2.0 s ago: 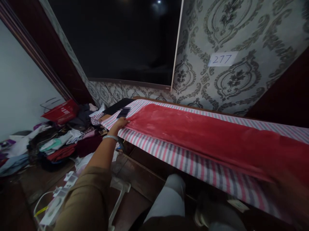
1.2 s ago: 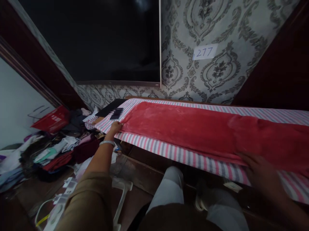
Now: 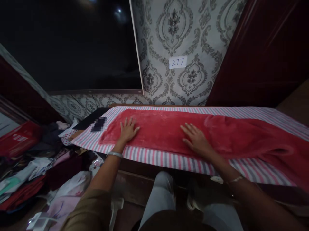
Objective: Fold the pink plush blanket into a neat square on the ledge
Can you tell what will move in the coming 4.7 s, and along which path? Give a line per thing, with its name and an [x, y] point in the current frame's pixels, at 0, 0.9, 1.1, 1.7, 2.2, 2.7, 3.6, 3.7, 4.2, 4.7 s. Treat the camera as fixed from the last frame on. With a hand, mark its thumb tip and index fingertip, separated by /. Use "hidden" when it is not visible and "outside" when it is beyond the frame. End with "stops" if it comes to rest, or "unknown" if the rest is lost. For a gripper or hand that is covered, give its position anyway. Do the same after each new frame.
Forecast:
pink plush blanket: [188, 132] [195, 133] [193, 131] [183, 127] [188, 126] [186, 125] [183, 123] [183, 123] [183, 125] [182, 126]
left hand: [136, 128]/[134, 121] [138, 133]/[134, 125] [138, 133]/[134, 125] [131, 127]/[131, 123] [125, 112]/[122, 114] [124, 112]/[126, 107] [124, 112]/[123, 106] [125, 112]/[122, 105] [133, 116]/[131, 114] [131, 118]/[127, 115]
right hand: [185, 139]/[182, 128] [172, 135]/[170, 128] [153, 131]/[150, 122] [142, 135]/[139, 127] unknown

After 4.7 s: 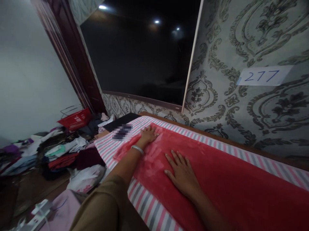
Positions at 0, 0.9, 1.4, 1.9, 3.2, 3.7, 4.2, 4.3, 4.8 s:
pink plush blanket: [251, 194] [250, 196] [251, 197] [253, 199] outside [268, 222] [280, 230] [282, 229] [278, 229]
left hand: [158, 134]/[155, 129] [134, 140]/[131, 142] [144, 132]/[139, 135] [152, 124]/[150, 124] [156, 149]/[154, 140] [200, 188]/[199, 168] [201, 185]/[200, 166] [201, 185]/[199, 166] outside
right hand: [166, 169]/[166, 155] [166, 169]/[166, 155] [166, 169]/[165, 154] [164, 169]/[165, 153] [177, 189]/[174, 171] outside unknown

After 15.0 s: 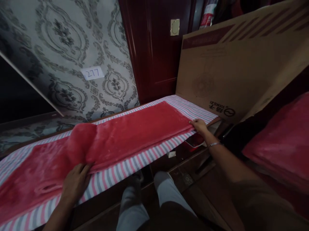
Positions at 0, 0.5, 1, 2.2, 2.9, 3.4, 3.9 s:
left hand: [88, 170]/[93, 166] [86, 174]/[90, 171] [88, 175]/[91, 172] [147, 148]/[151, 143] [140, 153]/[144, 146] [114, 159]/[123, 149] [114, 162]/[124, 151]

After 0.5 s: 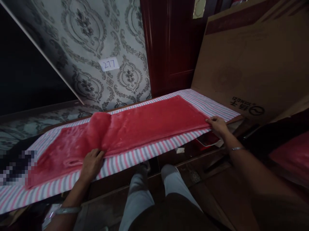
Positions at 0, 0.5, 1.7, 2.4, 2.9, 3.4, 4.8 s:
left hand: [101, 156]/[105, 154] [102, 157]/[105, 154] [156, 140]/[160, 135] [149, 144]/[154, 138] [125, 146]/[133, 139] [125, 149]/[134, 141] unknown
right hand: [204, 120]/[210, 122] [205, 119]/[211, 122] [203, 117]/[208, 118] [203, 118]/[204, 120] [200, 117]/[202, 117] [201, 116]/[204, 118] [180, 97]/[182, 97]

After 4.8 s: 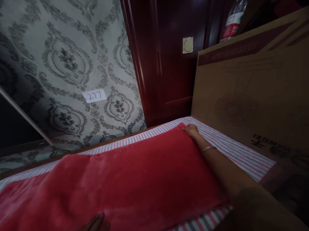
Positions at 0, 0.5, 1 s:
pink plush blanket: [109, 183] [109, 183] [108, 174]
right hand: [181, 128]/[184, 128] [190, 123]/[193, 129] [215, 148]/[220, 154]

